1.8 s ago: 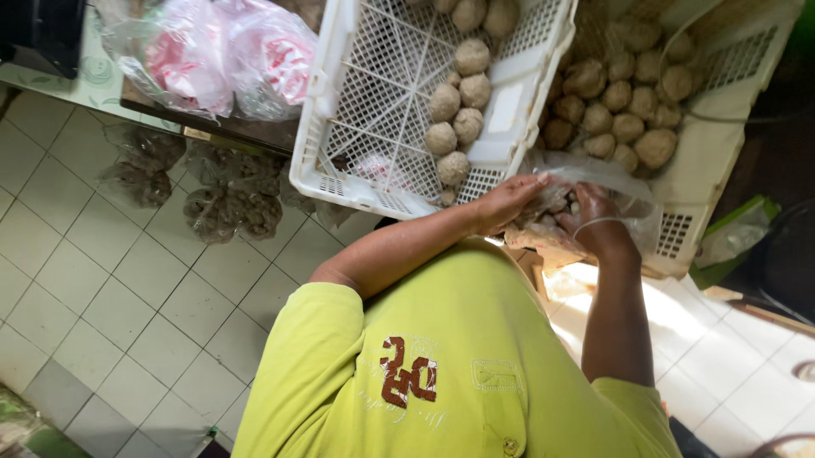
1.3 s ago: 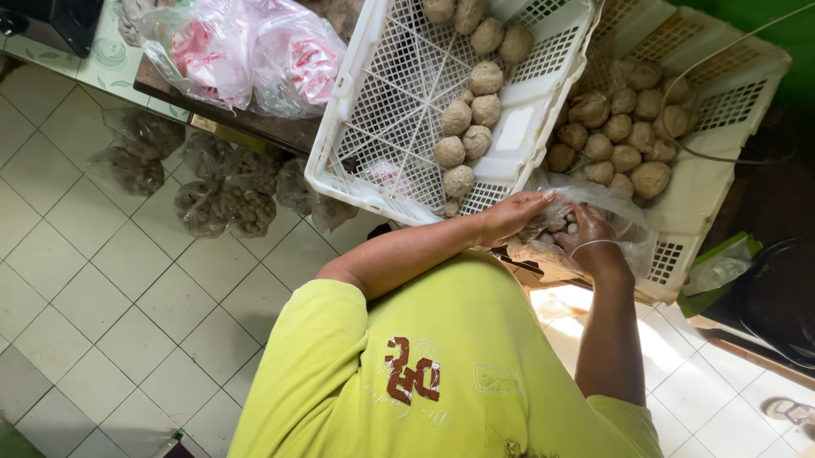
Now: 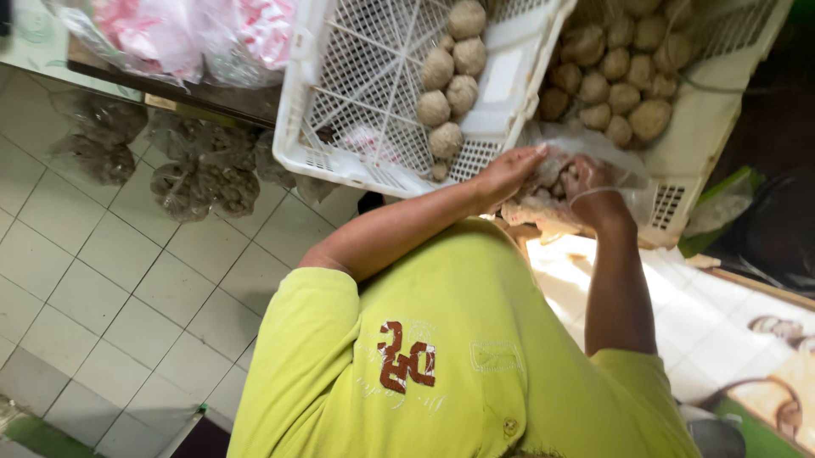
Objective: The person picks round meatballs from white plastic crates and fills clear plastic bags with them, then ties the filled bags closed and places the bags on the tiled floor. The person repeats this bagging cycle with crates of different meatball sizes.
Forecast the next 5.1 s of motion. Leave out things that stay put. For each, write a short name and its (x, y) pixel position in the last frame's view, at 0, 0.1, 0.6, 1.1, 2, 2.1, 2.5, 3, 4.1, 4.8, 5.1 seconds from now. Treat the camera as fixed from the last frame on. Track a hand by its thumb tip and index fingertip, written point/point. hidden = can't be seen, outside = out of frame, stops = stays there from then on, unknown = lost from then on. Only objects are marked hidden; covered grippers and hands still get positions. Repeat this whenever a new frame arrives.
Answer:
clear plastic bag of small meatballs: (576, 178) (579, 175) (543, 191) (575, 173) (551, 185) (540, 188) (548, 180) (573, 174) (556, 183) (561, 170) (539, 188)
small meatball: hidden hidden hidden hidden hidden hidden hidden hidden hidden (559, 194) (486, 69)
left hand: (545, 149)/(563, 161) (541, 147)/(557, 161) (534, 154)/(540, 168) (525, 145)/(545, 152) (516, 142)/(532, 151) (517, 141)/(533, 149) (511, 140)/(527, 151) (514, 140)/(533, 148) (514, 138)/(528, 150) (513, 135)/(530, 145) (510, 137)/(525, 142)
right hand: (563, 179)/(568, 168) (566, 178)/(568, 186) (504, 47)/(488, 39) (549, 184)/(553, 171) (539, 162)/(523, 166) (531, 127)/(508, 110) (551, 153)/(547, 140) (544, 189)/(529, 168) (550, 132)/(546, 124) (545, 203)/(537, 200) (506, 83)/(495, 69)

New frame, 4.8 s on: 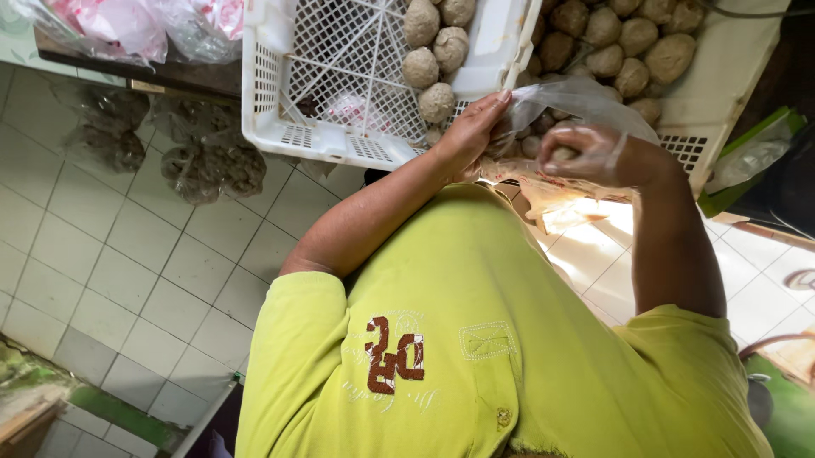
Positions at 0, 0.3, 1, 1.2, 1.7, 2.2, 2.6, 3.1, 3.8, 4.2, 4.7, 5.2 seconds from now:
clear plastic bag of small meatballs: (563, 127) (539, 150) (576, 128) (573, 129) (569, 128) (577, 126) (560, 124) (546, 140) (573, 139) (570, 127) (534, 154) (532, 158)
small meatball: (562, 154) (467, 15) (413, 122) stops
small meatball: hidden hidden hidden hidden hidden hidden (561, 144) (407, 106) stops
left hand: (508, 92)/(527, 101) (505, 94)/(523, 99) (508, 92)/(530, 103) (503, 96)/(522, 111) (508, 94)/(524, 111) (526, 90)/(540, 109) (515, 82)/(529, 97) (509, 91)/(525, 103) (543, 100)/(566, 108) (519, 91)/(547, 96) (523, 146)/(535, 132) (520, 133)/(537, 130)
right hand: (544, 166)/(536, 163) (488, 32)/(476, 16) (519, 130)/(515, 120) (535, 137)/(534, 137) (550, 147)/(544, 121) (553, 124)/(552, 112) (544, 151)/(546, 148) (523, 55)/(524, 43) (587, 139)/(574, 115) (560, 161)/(558, 154) outside (411, 23)/(411, 11)

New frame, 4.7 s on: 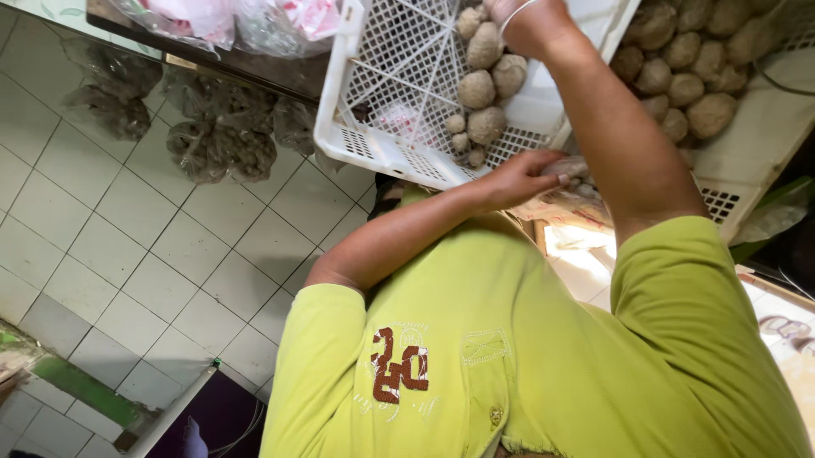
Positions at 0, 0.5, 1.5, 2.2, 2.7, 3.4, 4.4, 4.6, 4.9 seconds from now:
clear plastic bag of small meatballs: (576, 188) (574, 192) (617, 186) (593, 193) (588, 190) (607, 177) (578, 193) (590, 193) (620, 183)
pair of small meatballs: hidden hidden hidden (582, 112) (454, 148) stops
pair of small meatballs: hidden hidden hidden hidden hidden hidden (507, 63) (454, 101) (454, 101)
left hand: (567, 179)/(578, 167) (568, 168)/(581, 166) (573, 163)/(589, 164) (571, 147)/(577, 162) (566, 151)/(582, 161) (566, 149)/(584, 154) (563, 146)/(564, 159) (564, 146)/(579, 155) (566, 158)/(586, 162)
right hand: (483, 16)/outside (488, 50)/(487, 38) (604, 182)/(595, 173) (578, 136)/(576, 103) (603, 203)/(595, 194) (597, 163)/(600, 149) (577, 96)/(568, 54) (595, 147)/(598, 118) (621, 176)/(631, 163)

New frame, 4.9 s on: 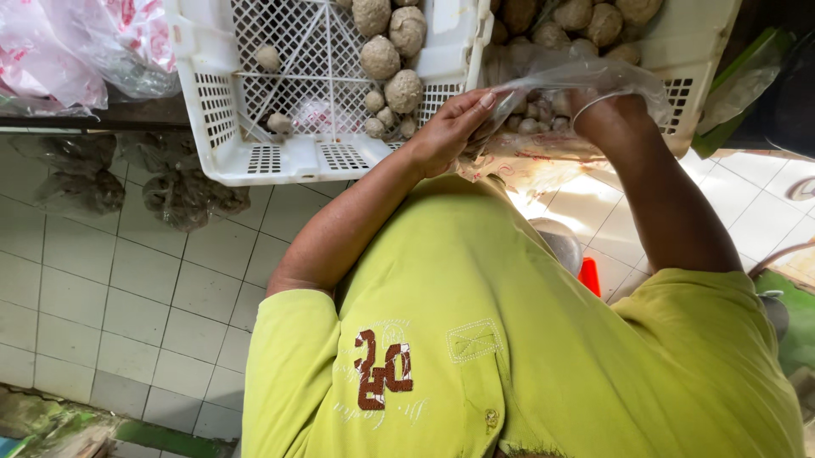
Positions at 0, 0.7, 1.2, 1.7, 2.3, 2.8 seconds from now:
clear plastic bag of small meatballs: (554, 108) (550, 105) (524, 134) (540, 112) (561, 97) (540, 120)
left hand: (488, 101)/(514, 96) (489, 102)/(514, 95) (485, 94)/(505, 87) (486, 95)/(511, 88) (491, 105)/(517, 97) (503, 123)/(515, 95)
right hand: (565, 97)/(573, 79) (532, 108)/(526, 117) (500, 112)/(491, 105) (550, 132)/(532, 120) (563, 109)/(556, 103) (554, 140)/(549, 131)

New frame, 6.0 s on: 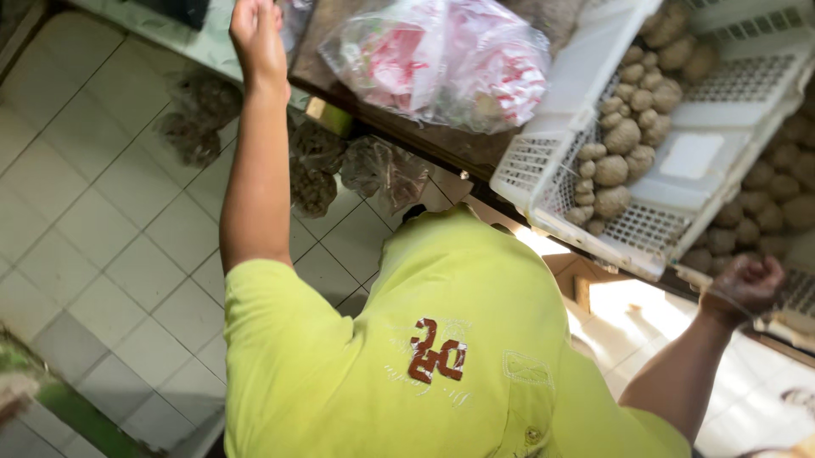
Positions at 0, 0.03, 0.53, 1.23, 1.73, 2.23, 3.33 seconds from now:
clear plastic bag of small meatballs: (293, 23) (287, 14) (273, 7) stops
white plastic crate: (662, 127) (662, 127) (662, 127) (684, 161) (680, 166) (671, 168) (665, 155)
left hand: outside outside (493, 136)/(477, 99) (588, 170)/(584, 152) (585, 170)/(579, 156) stops
right hand: (751, 252)/(775, 245) (749, 251)/(771, 245) (766, 195)/(788, 188) (586, 123)/(585, 89) (573, 105)/(591, 86) (596, 174)/(602, 142) unknown

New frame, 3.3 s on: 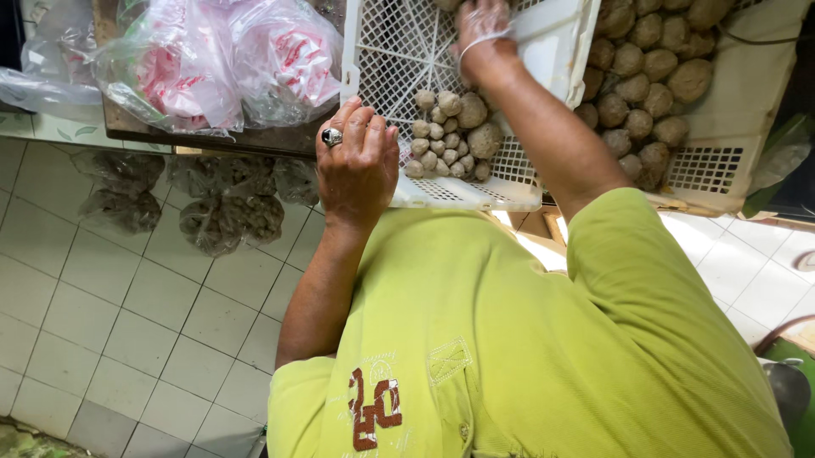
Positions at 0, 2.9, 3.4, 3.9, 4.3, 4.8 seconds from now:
white plastic crate: (456, 87) (467, 57) (463, 53) (461, 54) (454, 86) (452, 83)
large meatball: hidden (629, 168) (629, 168) (629, 168) (629, 168) (653, 161)
left hand: (392, 131)/(380, 121) (414, 150)/(397, 138) (418, 151)/(401, 140) (416, 151)/(400, 140) (422, 153)/(407, 142) (428, 155)/(409, 142)

